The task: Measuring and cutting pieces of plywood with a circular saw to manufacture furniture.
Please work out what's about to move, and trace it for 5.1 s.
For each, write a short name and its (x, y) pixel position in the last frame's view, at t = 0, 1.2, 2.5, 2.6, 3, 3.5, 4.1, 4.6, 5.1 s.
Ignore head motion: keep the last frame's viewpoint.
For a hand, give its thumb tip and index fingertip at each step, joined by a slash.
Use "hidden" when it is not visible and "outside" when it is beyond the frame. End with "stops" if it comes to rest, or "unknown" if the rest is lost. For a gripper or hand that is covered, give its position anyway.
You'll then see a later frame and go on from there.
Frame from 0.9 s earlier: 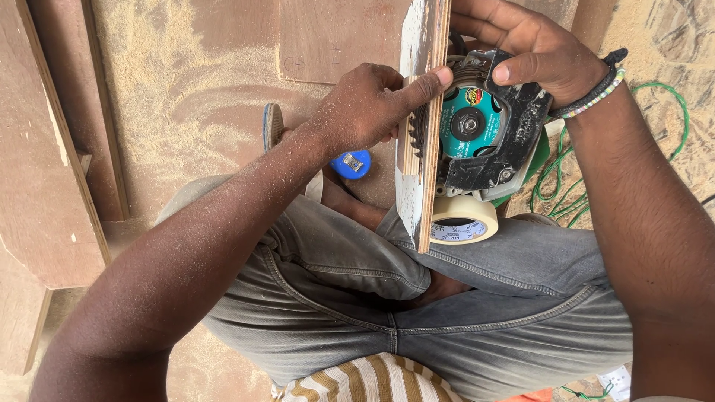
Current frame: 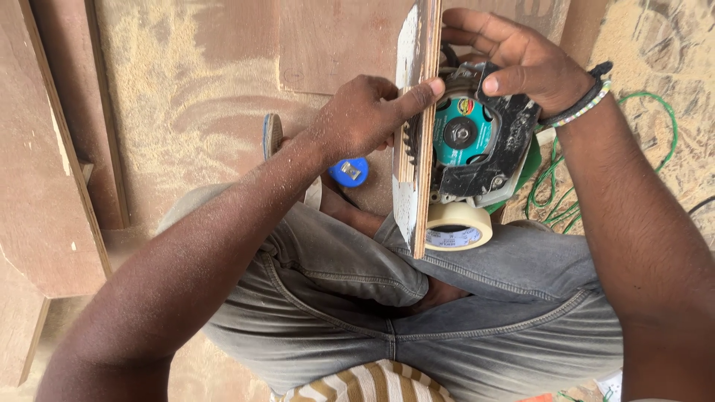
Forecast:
left hand: (437, 92)/(395, 131) (443, 90)/(401, 131) (447, 94)/(402, 131) (446, 94)/(402, 126) (449, 95)/(402, 121) (447, 89)/(406, 129) (446, 85)/(404, 108) (442, 79)/(399, 112) (395, 70)/(409, 89)
right hand: (483, 96)/(445, 20) (498, 43)/(466, 39) (583, 24)/(468, 34) (591, 20)/(468, 33) (607, 15)/(479, 37) (564, 4)/(473, 37) (570, 1)/(483, 42) (558, 7)/(472, 40) (557, 10)/(475, 40)

